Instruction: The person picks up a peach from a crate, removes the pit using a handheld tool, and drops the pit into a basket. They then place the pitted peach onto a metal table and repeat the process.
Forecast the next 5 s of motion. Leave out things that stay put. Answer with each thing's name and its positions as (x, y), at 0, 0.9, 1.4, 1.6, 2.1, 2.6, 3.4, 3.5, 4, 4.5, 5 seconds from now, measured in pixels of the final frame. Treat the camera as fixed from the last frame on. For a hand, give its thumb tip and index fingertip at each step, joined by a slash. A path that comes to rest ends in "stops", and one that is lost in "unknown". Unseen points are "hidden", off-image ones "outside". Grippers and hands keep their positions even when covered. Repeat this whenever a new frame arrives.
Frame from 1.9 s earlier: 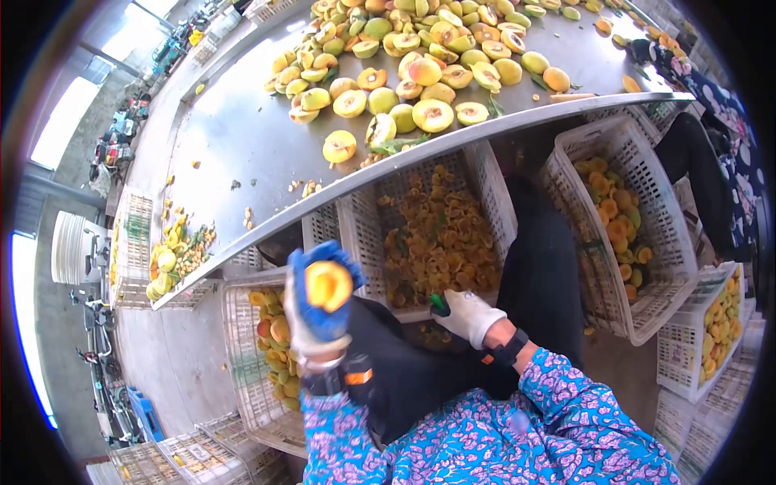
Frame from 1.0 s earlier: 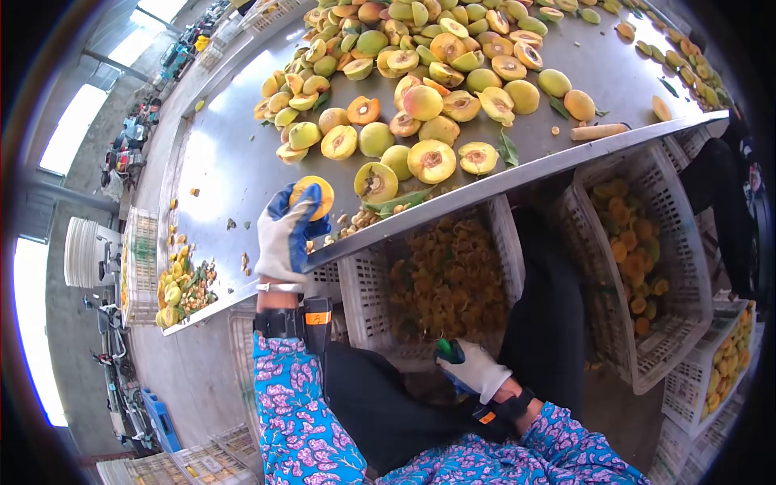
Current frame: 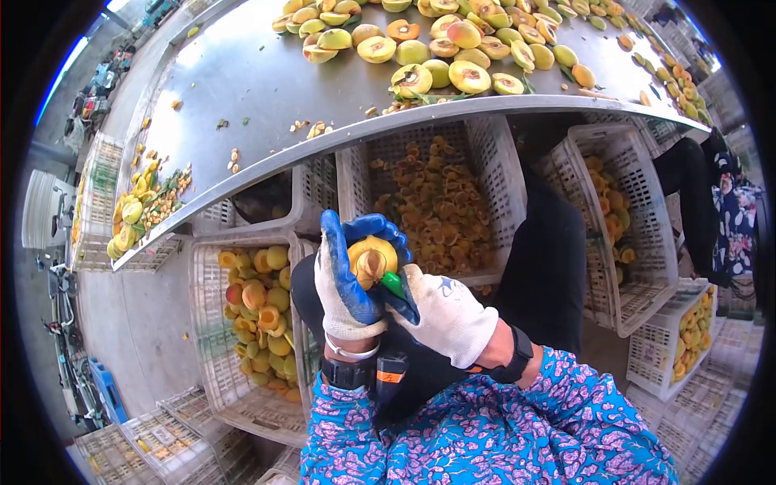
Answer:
green-handled pitting tool: (392, 283) (423, 290) (410, 287) (412, 286) (428, 286) (439, 270) (454, 264) (455, 263) (471, 264) (466, 257) (412, 250)
yellow peach half: (371, 261) (406, 270) (397, 269) (400, 265) (411, 266) (424, 252) (364, 253) (301, 287) hidden hidden hidden
greenish-yellow peach half: (411, 80) (411, 80) (411, 80) (411, 80) (411, 80) (411, 80) (411, 80) (411, 80) (411, 80) (363, 84) (365, 232)
left hand: (325, 224)/(376, 223) (403, 210)/(428, 240) (376, 217)/(414, 242) (388, 213)/(416, 232) (390, 214)/(430, 226) (425, 202)/(435, 225) (326, 205)/(365, 200) (267, 242)/(298, 236) (417, 76)/(393, 56) (374, 57)/(381, 62) (309, 208)/(359, 189)
right hand: (387, 306)/(403, 286) (415, 302)/(419, 318) (419, 298)/(412, 339) (420, 292)/(408, 329) (435, 294)/(425, 331) (443, 277)/(445, 300) (453, 279)/(460, 276) (453, 283)/(459, 279) (469, 272)/(472, 280) (463, 268)/(467, 265) (403, 272)/(421, 259)

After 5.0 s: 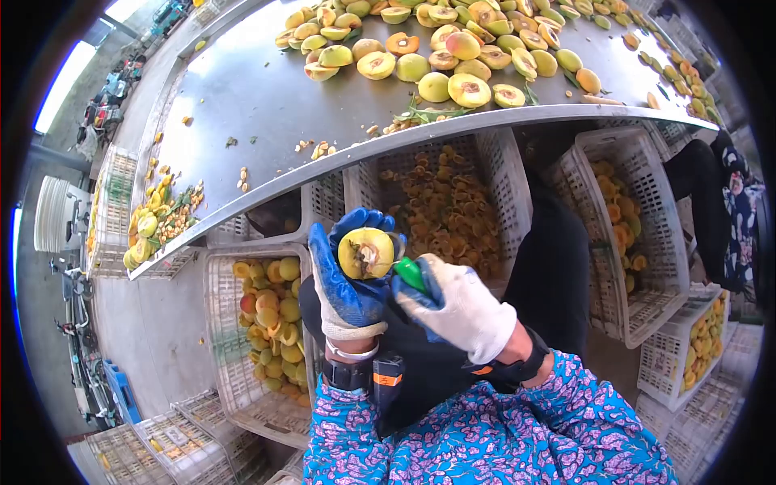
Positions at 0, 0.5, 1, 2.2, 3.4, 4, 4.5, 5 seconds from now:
green-handled pitting tool: (409, 272) (397, 286) (418, 288) (414, 312) (417, 302) (423, 315) (421, 309) (436, 296)
greenish-yellow peach half: (365, 253) (383, 264) (406, 267) (402, 287) (405, 278) (414, 289) (410, 290) (415, 259)
left hand: (311, 232)/(357, 213) (347, 233)/(384, 233) (400, 226)/(419, 244) (390, 248)/(413, 265) (399, 234)/(416, 255) (417, 249)/(427, 268) (413, 240)/(430, 276) (408, 215)/(429, 237)
right hand: (399, 294)/(418, 280) (392, 308)/(406, 296) (404, 302)/(406, 314) (410, 327)/(398, 356) (410, 316)/(400, 346) (419, 332)/(413, 359) (425, 317)/(419, 348) (440, 308)/(435, 340)

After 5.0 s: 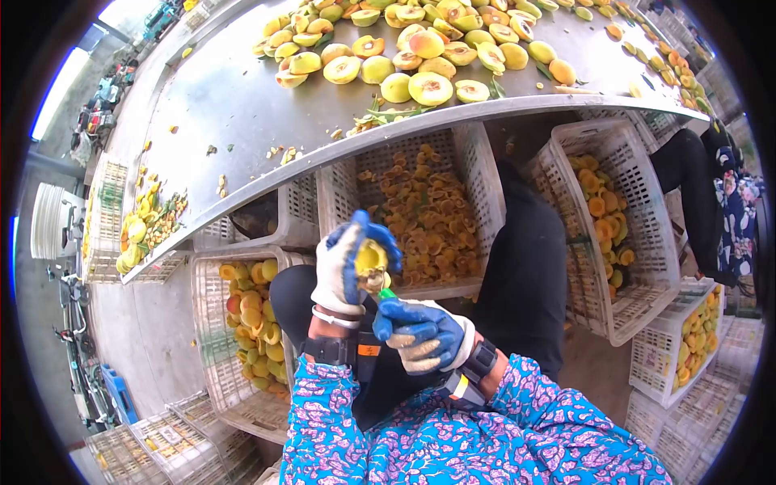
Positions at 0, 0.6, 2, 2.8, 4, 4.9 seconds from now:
green-handled pitting tool: (387, 295) (425, 282) (407, 266) (349, 285) (356, 304) (348, 307)
greenish-yellow peach half: (371, 258) (254, 281) hidden hidden hidden hidden
green-skinned peach half: (396, 87) (396, 87) (305, 241) (327, 266) (344, 278) (338, 285)
left hand: (358, 216)/(382, 237) (220, 255)/(239, 235) (264, 215)/(303, 196) (281, 232)/(331, 239) (323, 235)/(356, 261) (316, 238)/(351, 252)
right hand: (392, 306)/(385, 337) (418, 294)/(430, 296) (399, 287)/(411, 275) (349, 306)/(367, 289) (341, 325)/(348, 330) (350, 320)/(345, 353)

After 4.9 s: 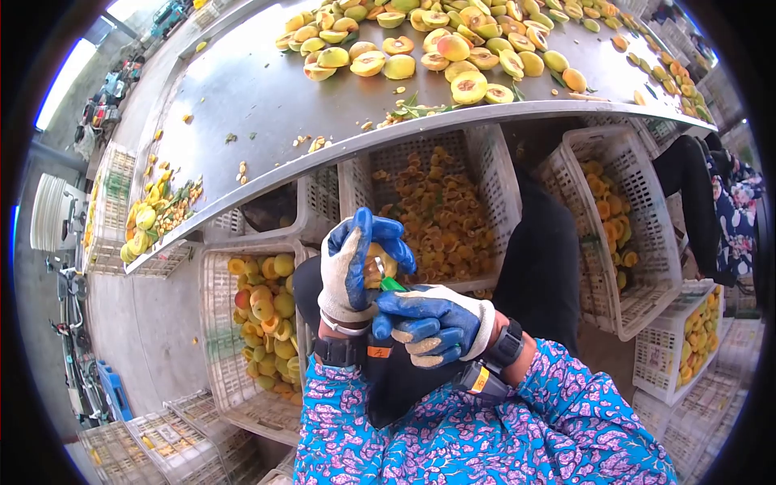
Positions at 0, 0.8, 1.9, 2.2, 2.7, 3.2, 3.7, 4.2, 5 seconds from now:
green-handled pitting tool: (390, 286) (448, 258) (462, 270) (466, 268) (468, 260) (415, 257) (395, 275) (404, 272) (419, 294)
green-skinned peach half: (378, 266) (385, 243) hidden hidden hidden hidden hidden hidden hidden
large yellow peach half: (469, 87) (469, 87) (469, 87) (471, 83) (428, 75) (376, 237) (378, 252) (389, 250) (407, 276)
left hand: (363, 214)/(395, 231) (351, 191)/(397, 204) (292, 146)/(278, 123) (488, 89)/(471, 60) (435, 46)/(444, 57) (333, 211)/(371, 196) (342, 224)/(377, 220) (363, 218)/(394, 222) (411, 231)/(426, 257)
right hand: (392, 299)/(386, 334) (437, 275)/(446, 278) (465, 278)/(468, 280) (466, 276)/(473, 276) (467, 269)/(476, 267) (410, 276)/(426, 265) (391, 295)/(406, 284) (391, 287)/(397, 304) (414, 307)/(410, 334)

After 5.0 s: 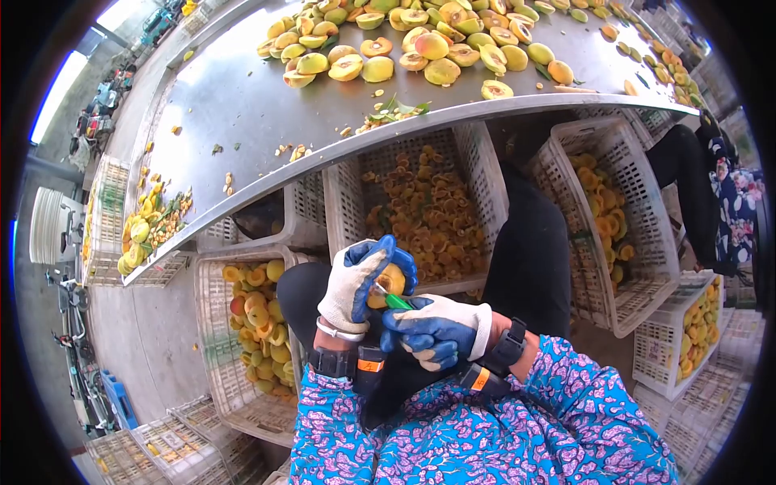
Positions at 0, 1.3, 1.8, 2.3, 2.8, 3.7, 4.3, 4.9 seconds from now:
green-handled pitting tool: (396, 302) (397, 285) (423, 298) (448, 256) (450, 263) (446, 264) (379, 266) (377, 272)
large yellow peach half: (387, 283) (388, 263) (379, 256) (260, 280) hidden hidden hidden hidden
small yellow peach half: (496, 90) (496, 90) (496, 90) (496, 90) (496, 90) (343, 161) (346, 245) (356, 250)
left hand: (387, 239)/(404, 264) (371, 232)/(393, 236) (356, 221)/(384, 227) (233, 256)/(247, 238) (477, 86)/(467, 65) (308, 140)/(346, 130) (310, 231)/(327, 206) (332, 230)/(349, 213)
right hand: (392, 315)/(389, 341) (391, 287)/(385, 315) (429, 280)/(420, 320) (438, 262)/(440, 271) (442, 270)/(444, 281) (436, 275)/(441, 276) (376, 287)/(395, 272) (373, 292)/(391, 282)

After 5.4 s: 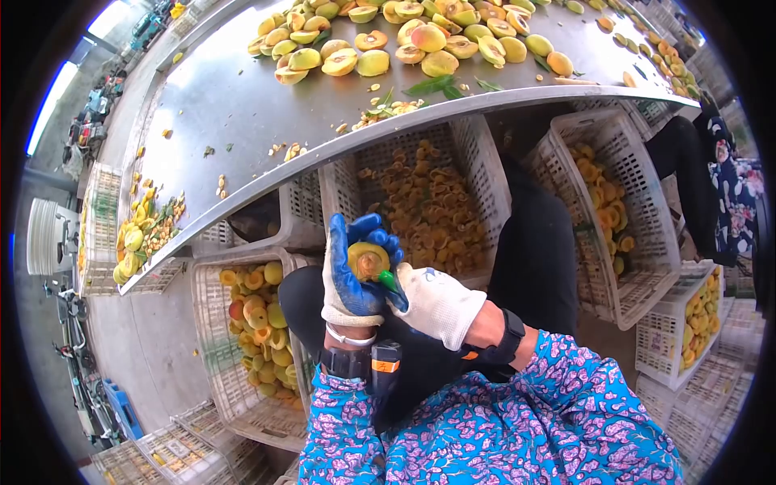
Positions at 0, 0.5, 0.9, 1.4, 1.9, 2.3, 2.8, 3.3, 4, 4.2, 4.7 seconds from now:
green-handled pitting tool: (387, 280) (390, 283) (387, 289) (402, 301) (402, 304) (409, 305) (414, 289) (433, 276) (442, 282) (446, 271) (449, 267)
small yellow peach half: (367, 261) (369, 263) (368, 268) (387, 283) (388, 284) (396, 286) (394, 256) (383, 259) hidden hidden hidden
yellow peach half: (339, 62) (339, 62) (339, 62) (339, 62) (339, 62) (339, 62) (339, 62) (339, 62) (339, 62) (339, 62) (348, 87)
left hand: (329, 222)/(372, 218) (332, 226)/(379, 231) (330, 224)/(378, 242) (372, 232)/(412, 266) (388, 224)/(419, 262) (404, 233)/(423, 263) (386, 209)/(409, 225) (339, 210)/(395, 216) (208, 297)/(201, 297) (235, 157)/(222, 145) (365, 79)/(353, 61)
right hand: (389, 298)/(397, 287) (378, 303)/(384, 310) (381, 305)/(383, 327) (403, 314)/(403, 343) (404, 315)/(402, 348) (407, 316)/(405, 350) (417, 296)/(409, 326) (428, 292)/(422, 320) (439, 292)/(450, 295) (443, 282)/(452, 295) (444, 273)/(451, 280)

